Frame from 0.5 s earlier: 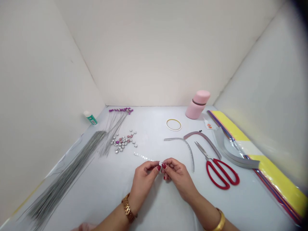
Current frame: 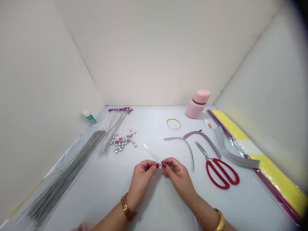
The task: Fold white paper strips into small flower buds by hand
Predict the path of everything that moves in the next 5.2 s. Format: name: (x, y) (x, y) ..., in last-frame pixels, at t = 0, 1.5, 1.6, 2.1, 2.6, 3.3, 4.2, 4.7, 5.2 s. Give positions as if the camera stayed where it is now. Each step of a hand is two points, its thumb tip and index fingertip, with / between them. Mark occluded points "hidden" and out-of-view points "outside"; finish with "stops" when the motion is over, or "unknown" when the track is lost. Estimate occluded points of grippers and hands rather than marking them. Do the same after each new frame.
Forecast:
white paper strip: (159, 162) (160, 166) (160, 166) (162, 171) (162, 170) (160, 172) (160, 171) (161, 171) (161, 175)
right hand: (164, 164)/(162, 165) (160, 167)/(158, 171) (160, 167)/(159, 173) (161, 165)/(158, 171) (162, 164)/(160, 171) (160, 168)/(159, 173) (161, 167)/(160, 171) (160, 167)/(161, 173) (163, 164)/(160, 167)

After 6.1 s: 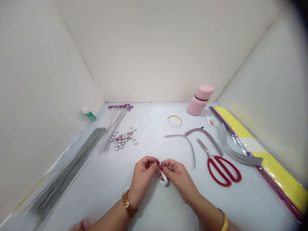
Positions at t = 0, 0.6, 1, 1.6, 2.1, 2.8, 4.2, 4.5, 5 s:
white paper strip: (163, 175) (160, 166) (164, 178) (164, 175) (163, 175) (161, 175) (163, 173) stops

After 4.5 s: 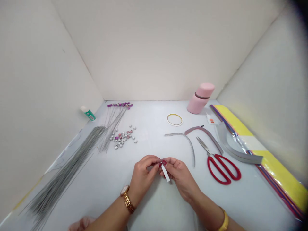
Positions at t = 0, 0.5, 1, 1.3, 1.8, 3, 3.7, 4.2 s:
white paper strip: (165, 171) (163, 171) (160, 168) (160, 162) (158, 160) (162, 162) (163, 166) (161, 167)
left hand: (159, 164)/(163, 163) (159, 159)/(161, 161) (157, 160)/(158, 161) (159, 161)/(161, 163) (161, 163)/(162, 165) (159, 166)/(164, 165) (160, 165)/(162, 157) (160, 161)/(160, 164)

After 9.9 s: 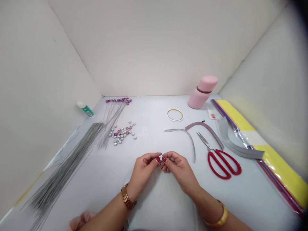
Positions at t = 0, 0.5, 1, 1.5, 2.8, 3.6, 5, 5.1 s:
right hand: (164, 157)/(163, 160) (163, 159)/(161, 159) (163, 158)/(164, 160) (164, 158)/(164, 162) (163, 158)/(163, 164) (162, 159)/(162, 164) (162, 164)/(158, 159) (164, 163)/(159, 161)

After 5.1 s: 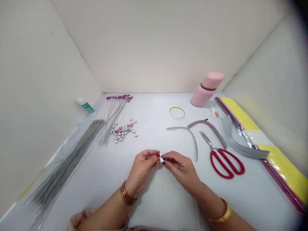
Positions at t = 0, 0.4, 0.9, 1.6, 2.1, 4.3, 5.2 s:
white paper strip: (161, 159) (162, 158) (163, 158) (163, 159) (163, 158) (150, 154) (150, 159)
left hand: (159, 155)/(160, 153) (162, 157)/(162, 156) (162, 156)/(162, 155) (162, 158)/(164, 156) (162, 157)/(165, 158) (148, 152)/(152, 158) (149, 154)/(149, 163)
right hand: (166, 162)/(161, 159) (166, 161)/(163, 163) (165, 160)/(166, 161) (164, 159)/(167, 160) (166, 155)/(166, 158) (150, 151)/(151, 162) (150, 155)/(152, 165)

